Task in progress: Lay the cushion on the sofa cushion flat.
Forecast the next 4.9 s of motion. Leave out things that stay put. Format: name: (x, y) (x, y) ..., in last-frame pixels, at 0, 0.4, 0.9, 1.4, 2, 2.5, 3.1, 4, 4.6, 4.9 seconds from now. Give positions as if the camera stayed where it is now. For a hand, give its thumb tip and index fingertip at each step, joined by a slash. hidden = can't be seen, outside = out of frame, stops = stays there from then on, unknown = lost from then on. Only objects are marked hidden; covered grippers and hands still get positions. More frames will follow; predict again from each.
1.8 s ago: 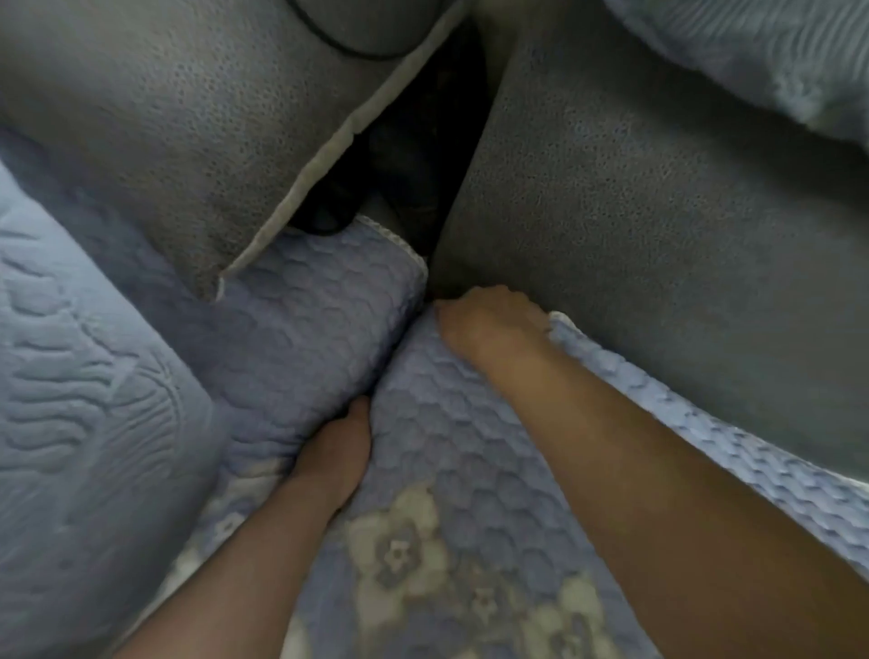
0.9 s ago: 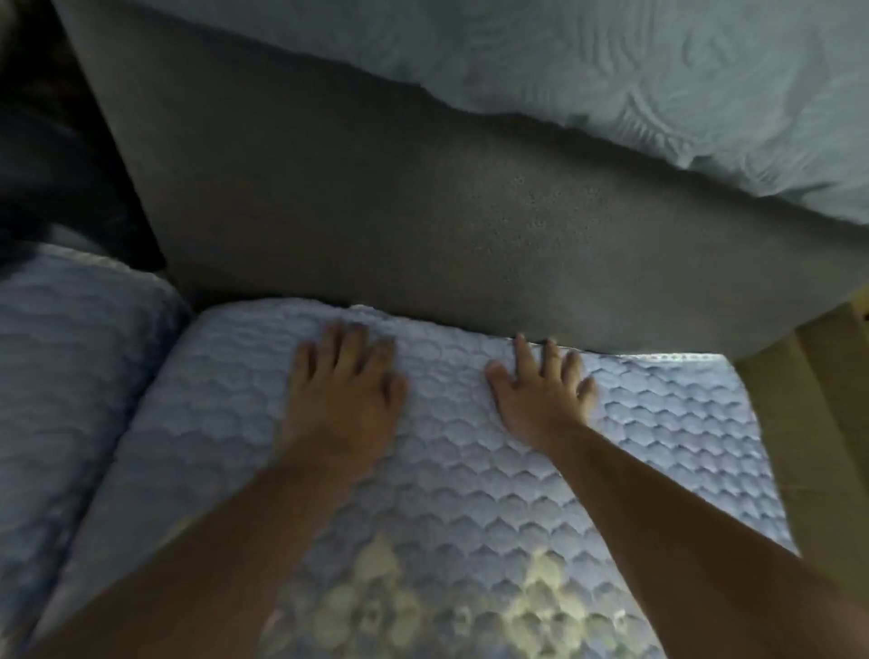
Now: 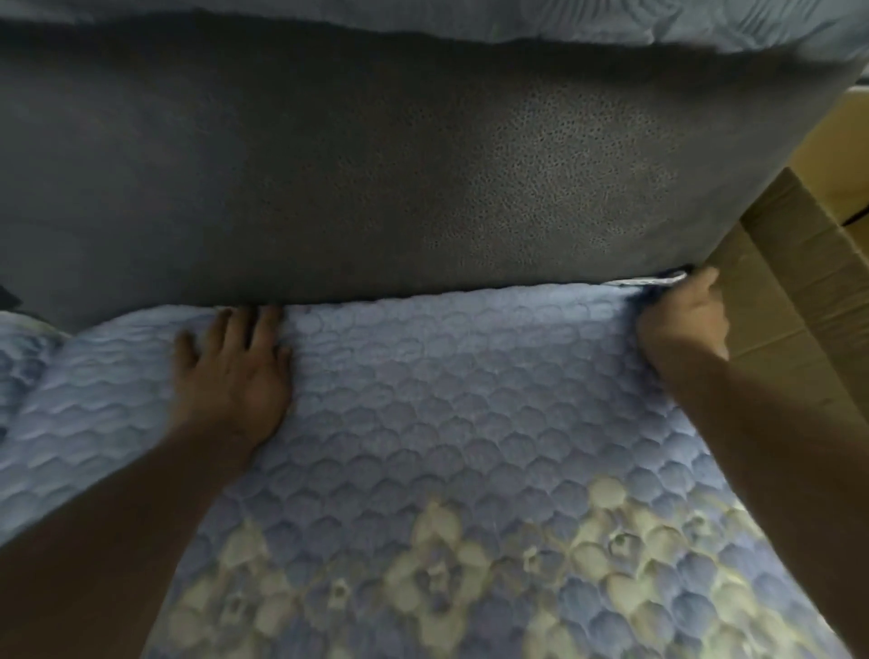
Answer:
purple quilted seat mat: (434, 530) (389, 522) (371, 529) (381, 547) (348, 552) (410, 532) (425, 523) (477, 589) outside outside
left hand: (281, 344)/(265, 313) (297, 300)/(269, 319) (267, 313)/(248, 342) (242, 328)/(228, 326) (150, 333)/(117, 348) (360, 344)/(346, 335) (386, 349)/(370, 320) (450, 578)/(422, 498) outside outside
right hand: (674, 289)/(700, 273) (485, 315)/(508, 315) (482, 312)/(493, 314) (523, 305)/(520, 296) (493, 306)/(508, 320) (490, 299)/(501, 316) (603, 303)/(611, 299) (820, 637)/(817, 647) outside outside

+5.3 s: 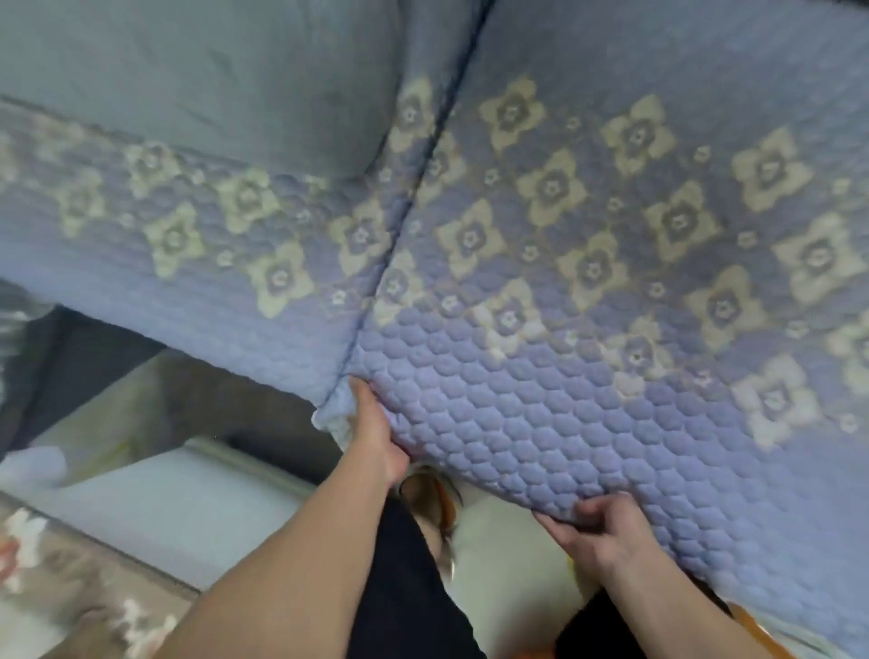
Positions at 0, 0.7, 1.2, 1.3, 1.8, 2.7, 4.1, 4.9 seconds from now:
purple quilted seat mat: (631, 272) (612, 260) (603, 255) (603, 259) (580, 273) (602, 239) (623, 226) (622, 267)
left hand: (366, 370)/(408, 376) (333, 438)/(345, 423) (332, 445)/(328, 418) (327, 426)/(322, 417) (332, 416)/(342, 406) (345, 389)/(353, 373) (347, 383)/(358, 381) (316, 415)/(334, 432)
right hand: (580, 530)/(567, 491) (449, 387)/(472, 355) (442, 381)/(470, 351) (430, 386)/(454, 358) (316, 403)/(338, 400) (336, 408)/(347, 395) (355, 379)/(366, 376) (464, 402)/(471, 359)

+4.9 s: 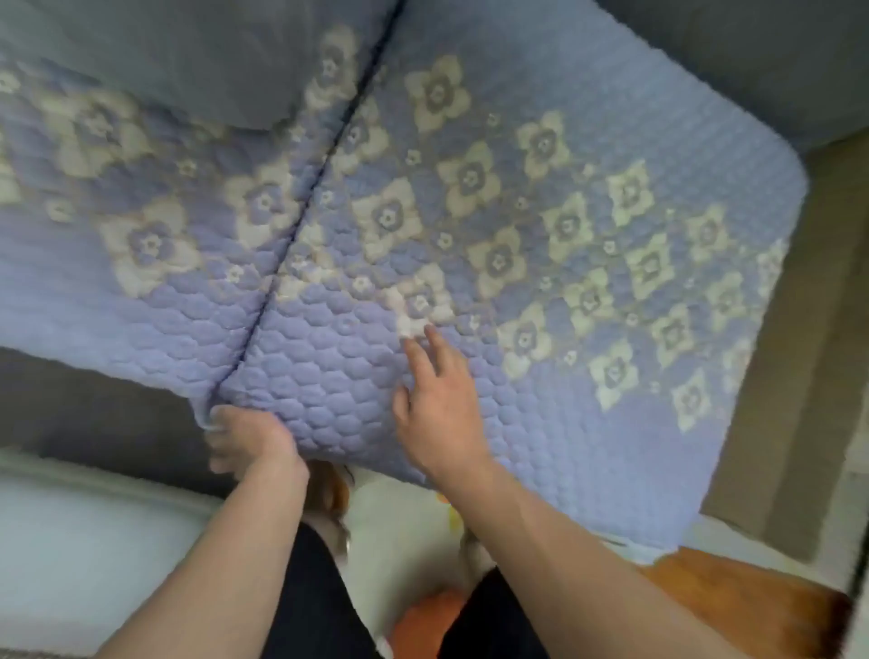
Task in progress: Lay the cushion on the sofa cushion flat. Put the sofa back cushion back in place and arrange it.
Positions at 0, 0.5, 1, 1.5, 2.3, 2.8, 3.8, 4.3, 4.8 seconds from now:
purple quilted seat mat: (523, 258) (501, 250) (499, 237) (497, 293) stops
long gray back cushion: (163, 52) (163, 52) (163, 52) (163, 52) outside outside outside (738, 118) outside
left hand: (215, 402)/(232, 419) (487, 504)/(512, 444) (546, 496)/(538, 451) (583, 632)/(550, 543) unknown
right hand: (399, 385)/(404, 341) (660, 552)/(641, 539) (677, 557)/(683, 549) (826, 434)/(819, 453) outside outside unknown

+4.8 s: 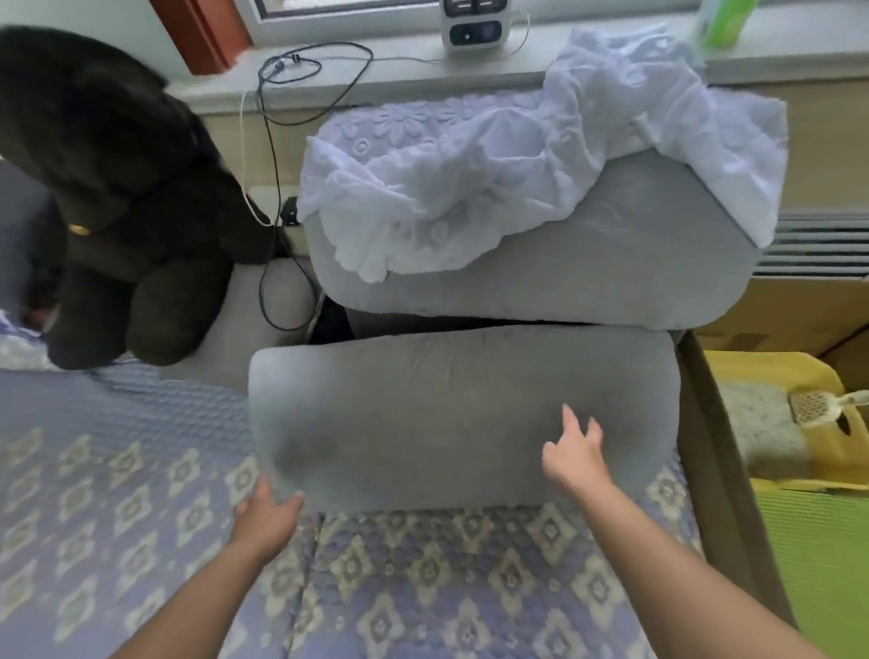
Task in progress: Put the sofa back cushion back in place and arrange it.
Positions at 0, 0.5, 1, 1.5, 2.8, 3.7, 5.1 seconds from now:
long gray back cushion: (462, 419) (481, 381) (490, 379) (506, 377) (503, 384) (495, 349) hidden
white floral lace cover: (523, 156) (523, 156) (523, 156) (523, 156) (523, 156) (524, 178) hidden
left hand: (301, 493)/(265, 471) (347, 341)/(329, 353) (427, 357)/(402, 329) (422, 319)/(396, 306) (429, 355)/(406, 357) (373, 286)/(366, 274) unknown
right hand: (555, 443)/(569, 407) (529, 418)/(572, 401) (695, 367)/(758, 376) (653, 343)/(701, 342) (666, 396)/(667, 376) (553, 159)/(556, 154) unknown

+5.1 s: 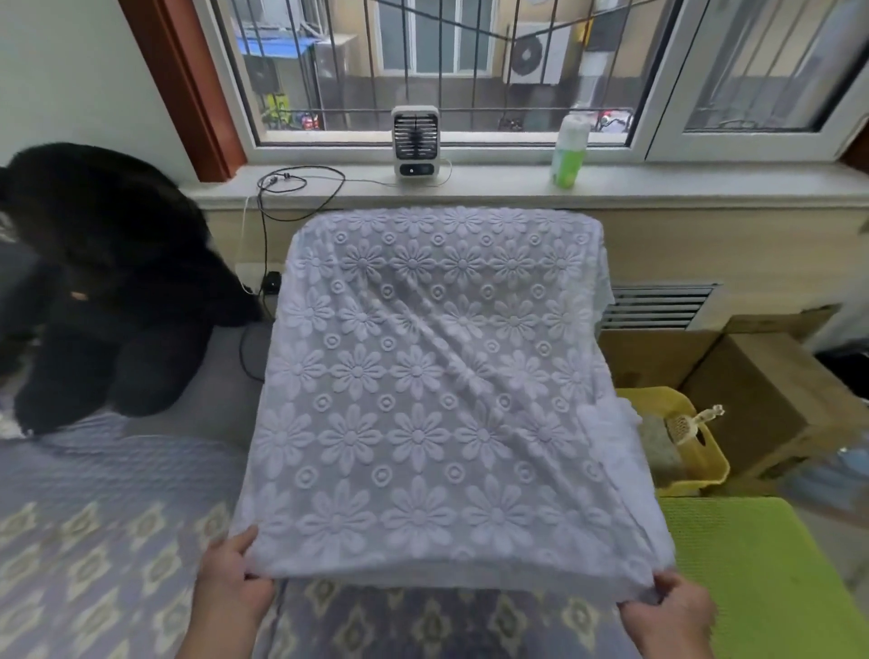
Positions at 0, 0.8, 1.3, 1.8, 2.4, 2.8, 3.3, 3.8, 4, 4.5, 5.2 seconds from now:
white floral lace cover: hidden (413, 372) (413, 372) (425, 338) (440, 336) (439, 327) (442, 342) (456, 346) (466, 341) (427, 366) (430, 375)

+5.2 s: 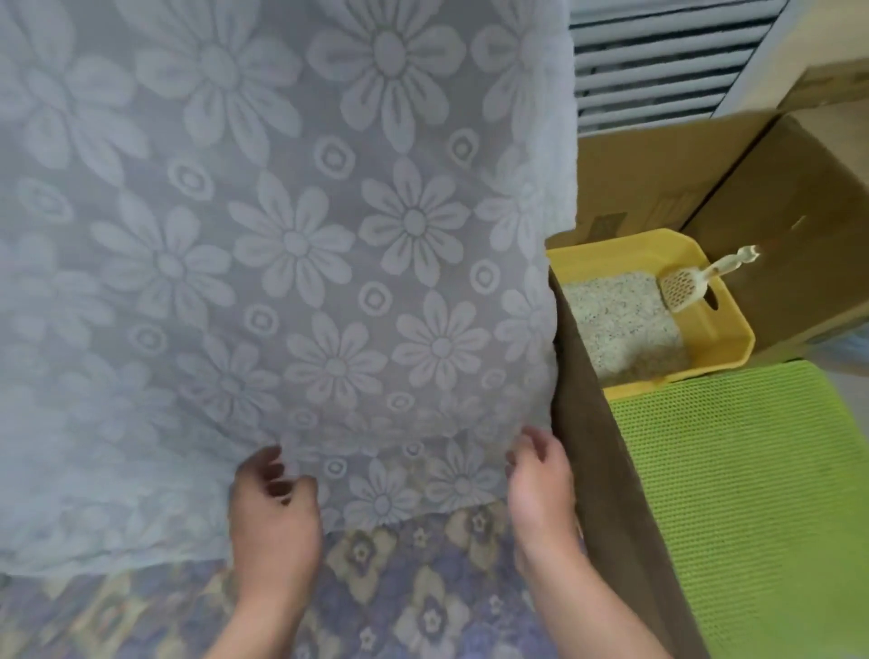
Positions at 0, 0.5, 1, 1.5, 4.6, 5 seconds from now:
white floral lace cover: (272, 272) (309, 323) (315, 314) (315, 296) hidden (111, 363)
left hand: (301, 474)/(282, 446) (266, 466)/(306, 440) (246, 442)/(289, 427) (268, 461)/(299, 447) unknown
right hand: (524, 426)/(516, 416) (548, 395)/(519, 388) (547, 407)/(520, 396) (511, 379)/(485, 365) unknown

